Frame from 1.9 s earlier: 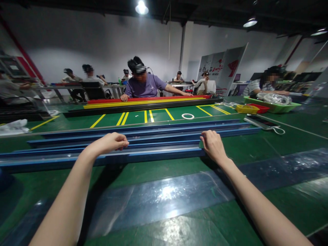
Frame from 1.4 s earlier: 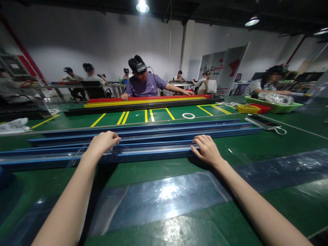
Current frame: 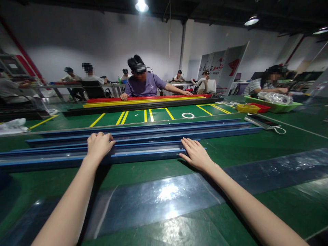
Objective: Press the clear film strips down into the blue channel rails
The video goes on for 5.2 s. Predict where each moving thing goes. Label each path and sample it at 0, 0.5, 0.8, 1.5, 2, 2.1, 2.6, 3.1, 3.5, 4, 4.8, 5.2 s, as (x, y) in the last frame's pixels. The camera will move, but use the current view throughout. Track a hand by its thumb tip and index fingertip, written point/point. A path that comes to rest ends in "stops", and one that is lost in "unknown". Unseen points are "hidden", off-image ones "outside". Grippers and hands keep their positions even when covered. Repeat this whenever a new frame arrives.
left hand: (118, 139)/(114, 140) (166, 152)/(166, 143) (164, 151)/(163, 144) (151, 142)/(147, 143) (160, 152)/(160, 142) (157, 151)/(157, 142) (131, 154)/(132, 143) (153, 147)/(152, 139) (155, 151)/(155, 142) (136, 151)/(137, 143) (159, 151)/(158, 142) (147, 150)/(144, 141)
right hand: (180, 154)/(181, 140) (180, 154)/(181, 141) (182, 152)/(182, 141) (180, 153)/(183, 141) (180, 153)/(180, 142) (181, 151)/(182, 141) (185, 147)/(187, 143) (179, 154)/(179, 144) (179, 154)/(176, 145) (188, 144)/(188, 141) (184, 148)/(184, 145) (185, 147)/(185, 144)

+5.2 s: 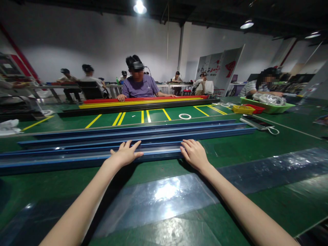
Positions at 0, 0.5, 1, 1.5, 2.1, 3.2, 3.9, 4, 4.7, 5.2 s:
right hand: (181, 148)/(180, 145) (183, 146)/(184, 145) (181, 148)/(183, 145) (182, 146)/(182, 145) (181, 148)/(182, 146) (184, 145)/(183, 144) (201, 138)/(200, 145) (200, 138)/(199, 146) (196, 143)/(199, 149) (196, 143)/(202, 149)

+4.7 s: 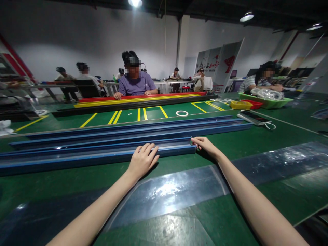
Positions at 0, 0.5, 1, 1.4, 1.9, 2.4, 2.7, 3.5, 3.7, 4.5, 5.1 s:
left hand: (157, 156)/(158, 148) (153, 152)/(157, 148) (151, 151)/(157, 148) (153, 152)/(157, 149) (156, 152)/(156, 149) stops

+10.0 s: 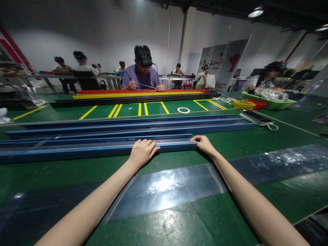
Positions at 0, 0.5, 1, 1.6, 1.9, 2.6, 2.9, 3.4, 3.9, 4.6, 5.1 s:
left hand: (160, 147)/(153, 149) (159, 148)/(152, 149) (155, 149)/(148, 149) (152, 149)/(147, 150) stops
right hand: (192, 142)/(191, 143) (191, 141)/(191, 143) (191, 141)/(191, 143) (191, 141)/(191, 143) (191, 141)/(191, 143) (191, 141)/(191, 143) (192, 141)/(191, 143) (193, 139)/(192, 141) (194, 138)/(192, 139) (170, 132)/(168, 134) (156, 134)/(159, 139)

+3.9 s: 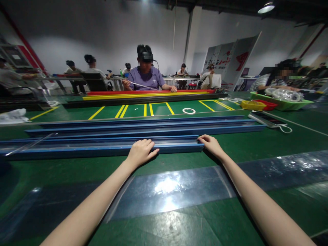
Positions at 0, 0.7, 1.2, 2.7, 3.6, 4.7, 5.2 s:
blue channel rail: (105, 150) (106, 149) (107, 149) (117, 149) stops
clear film strip: (110, 145) (110, 145) (110, 145) (122, 145) stops
right hand: (200, 139)/(198, 140) (175, 133)/(174, 135) (162, 135)/(164, 140) (178, 140)/(184, 140) (178, 140)/(184, 139) (172, 140)/(174, 138) (162, 140)/(163, 140)

